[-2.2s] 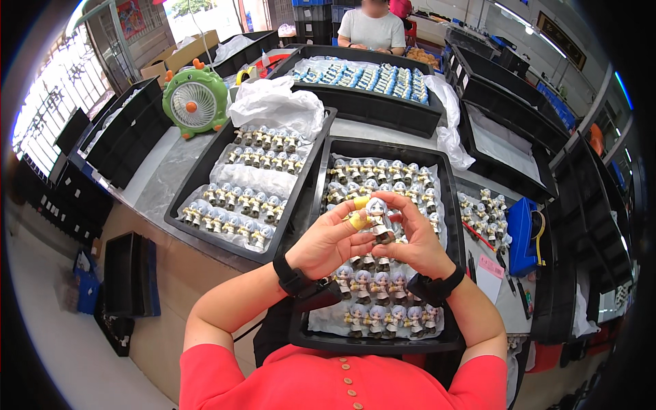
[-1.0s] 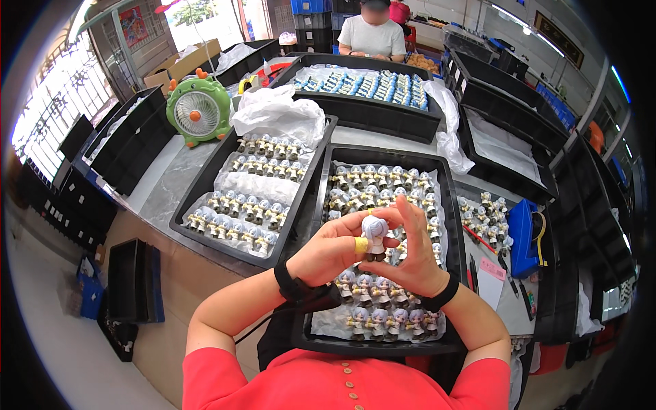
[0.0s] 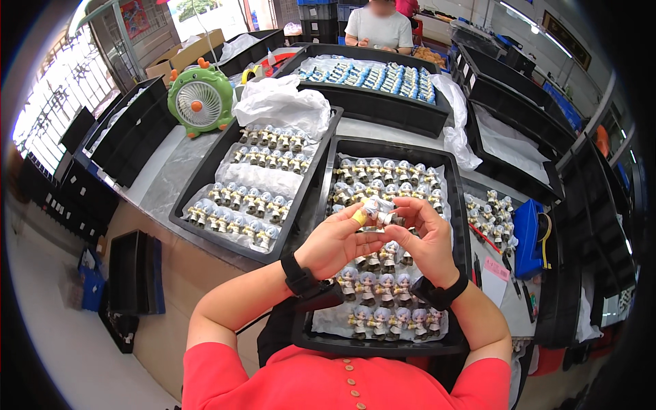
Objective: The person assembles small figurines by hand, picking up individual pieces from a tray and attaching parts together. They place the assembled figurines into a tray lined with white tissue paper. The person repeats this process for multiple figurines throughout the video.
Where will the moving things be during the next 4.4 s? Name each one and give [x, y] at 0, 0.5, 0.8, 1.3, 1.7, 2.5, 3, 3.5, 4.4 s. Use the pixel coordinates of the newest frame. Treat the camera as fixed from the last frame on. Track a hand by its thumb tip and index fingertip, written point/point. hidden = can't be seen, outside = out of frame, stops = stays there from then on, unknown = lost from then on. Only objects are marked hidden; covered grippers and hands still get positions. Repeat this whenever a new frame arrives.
white-haired figurine: [379, 213] [378, 214] [378, 215] [372, 213] [372, 212] [377, 213] [377, 220] [383, 235] [307, 130]
left hand: [364, 209]/[378, 203] [356, 204]/[375, 213] [356, 204]/[374, 214] [351, 196]/[365, 208] [350, 193]/[365, 204] [360, 198]/[375, 190] [370, 215]/[378, 181] [375, 246]/[370, 179] [310, 142]/[305, 130]
right hand: [389, 230]/[397, 203] [391, 226]/[393, 208] [390, 228]/[392, 211] [382, 238]/[387, 217] [382, 237]/[391, 218] [379, 244]/[395, 220] [381, 255]/[401, 197] [381, 249]/[391, 213] [396, 231]/[397, 211]

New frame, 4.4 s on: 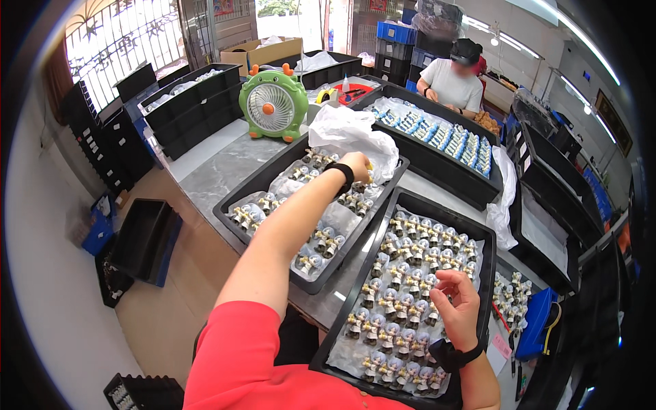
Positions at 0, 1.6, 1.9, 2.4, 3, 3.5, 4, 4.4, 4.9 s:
white tissue paper sheet: [352, 132] [352, 132] [352, 132] [352, 132] [350, 134] [337, 137] [327, 152] [307, 171] [296, 173]
left hand: [369, 183]/[366, 170] [347, 202]/[348, 184] [345, 202]/[340, 182] [340, 164]/[336, 155] [328, 126]/[323, 128] [313, 156]/[318, 147] [296, 176]/[303, 165] [249, 202]/[263, 206] [261, 200]/[271, 191]
right hand: [432, 293]/[439, 275] [430, 296]/[433, 287] [429, 297]/[431, 289] [429, 296]/[430, 289] [434, 286]/[433, 282] [401, 298]/[401, 292] [391, 201]/[397, 180] [377, 185]/[385, 145] [324, 219]/[324, 194]

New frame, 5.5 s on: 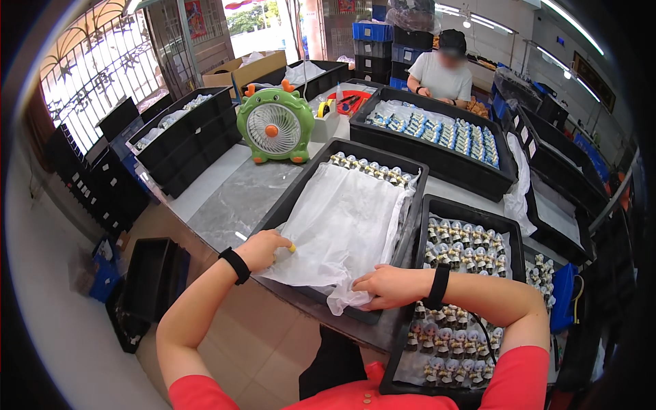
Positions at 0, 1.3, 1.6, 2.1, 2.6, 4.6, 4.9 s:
white-haired figurine: hidden hidden hidden hidden hidden [477, 258] [450, 286]
left hand: [277, 260]/[290, 252] [348, 229]/[338, 196] [347, 229]/[336, 196] [384, 250]/[391, 231] [354, 286]/[364, 262] [479, 279]/[474, 241] [446, 295]/[445, 265]
right hand: [367, 309]/[356, 293] [386, 247]/[399, 230] [380, 248]/[398, 234] [441, 248]/[442, 229] [463, 273]/[462, 263] [471, 283]/[497, 239] [444, 308]/[473, 258]

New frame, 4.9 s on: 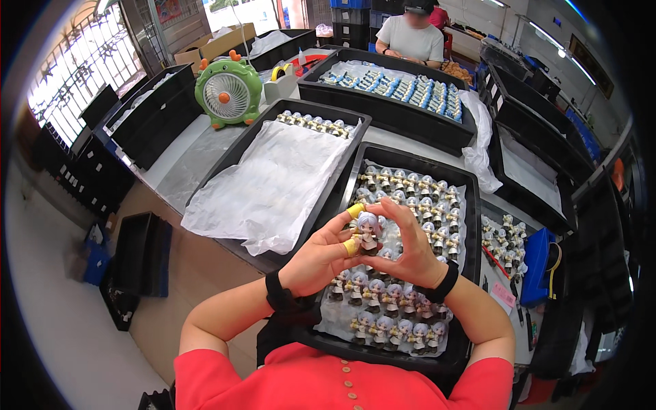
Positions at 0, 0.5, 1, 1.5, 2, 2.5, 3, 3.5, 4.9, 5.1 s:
white-haired figurine: [367, 232] [369, 235] [388, 227] [389, 224] [396, 227] [319, 110] [338, 165] [340, 161] [333, 168] [331, 168]
left hand: [357, 240]/[365, 210] [359, 235]/[370, 210] [377, 213]/[401, 209] [380, 212]/[402, 203] [388, 220]/[409, 204] [326, 109]/[321, 104] [336, 173]/[335, 163] [338, 168]/[336, 160] [330, 177]/[335, 165] [326, 181]/[333, 168]
right hand: [367, 258]/[385, 199] [367, 263]/[385, 195] [376, 256]/[408, 185] [376, 257]/[414, 183] [383, 262]/[425, 185] [395, 238]/[430, 173] [397, 230]/[417, 176] [401, 223]/[410, 182] [405, 213]/[403, 198] [404, 214]/[403, 201]

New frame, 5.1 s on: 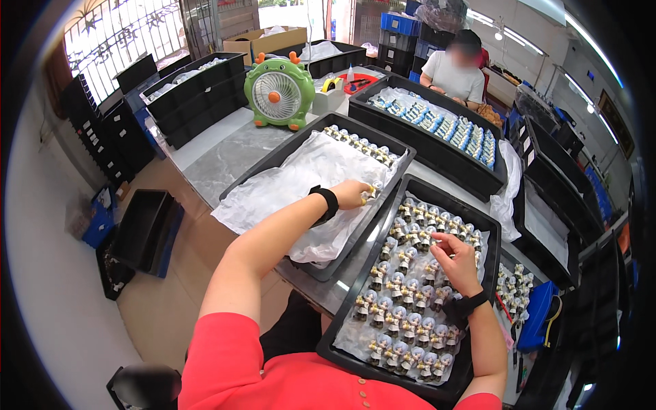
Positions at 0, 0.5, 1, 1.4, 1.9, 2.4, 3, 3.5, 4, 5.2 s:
white-haired figurine: [371, 192] [368, 194] [370, 189] [372, 185] [381, 176] [379, 182] [376, 181] [373, 190] stops
left hand: [362, 203]/[370, 191] [360, 213]/[373, 201] [365, 200]/[371, 188] [371, 189]/[370, 174] [378, 185]/[380, 175] [373, 186]/[377, 177] [374, 189]/[375, 174] [431, 251]/[439, 245] [428, 232]/[434, 224] [441, 253]/[439, 227]
right hand: [434, 249]/[435, 236] [433, 249]/[433, 238] [433, 250]/[431, 238] [432, 250]/[431, 239] [433, 250]/[432, 238] [432, 251]/[432, 239] [432, 251]/[432, 240] [414, 276]/[416, 256] [410, 294]/[413, 272] [434, 270]/[467, 213]

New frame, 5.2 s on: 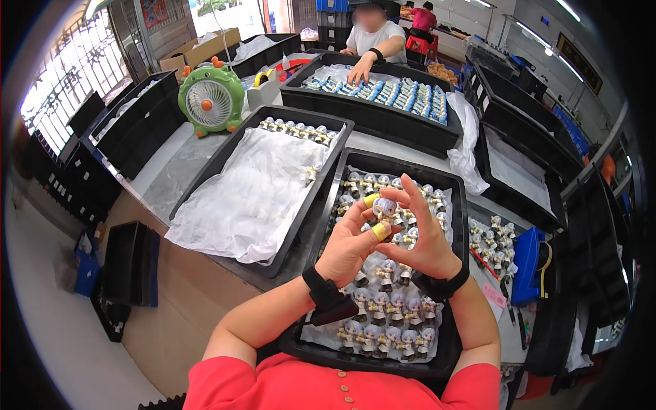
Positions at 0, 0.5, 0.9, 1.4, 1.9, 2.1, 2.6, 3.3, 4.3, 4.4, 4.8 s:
white-haired figurine: [384, 216] [384, 212] [387, 213] [388, 217] [383, 224] [384, 222] [382, 219] [382, 219] [392, 211] [389, 214] [366, 207]
left hand: [385, 225]/[382, 196] [371, 214]/[379, 193] [368, 212]/[378, 189] [372, 213]/[386, 195] [371, 210]/[395, 205] [365, 206]/[395, 205] [365, 204]/[393, 200] [364, 205]/[392, 201] [386, 234]/[381, 195] [385, 234]/[381, 199] [360, 221]/[355, 182]
right hand: [384, 244]/[404, 175] [385, 241]/[411, 170] [384, 242]/[416, 168] [381, 246]/[410, 170] [377, 249]/[397, 182] [372, 258]/[406, 174] [377, 253]/[405, 174] [378, 251]/[400, 175] [396, 224]/[395, 195] [394, 225]/[392, 198] [385, 233]/[384, 198]

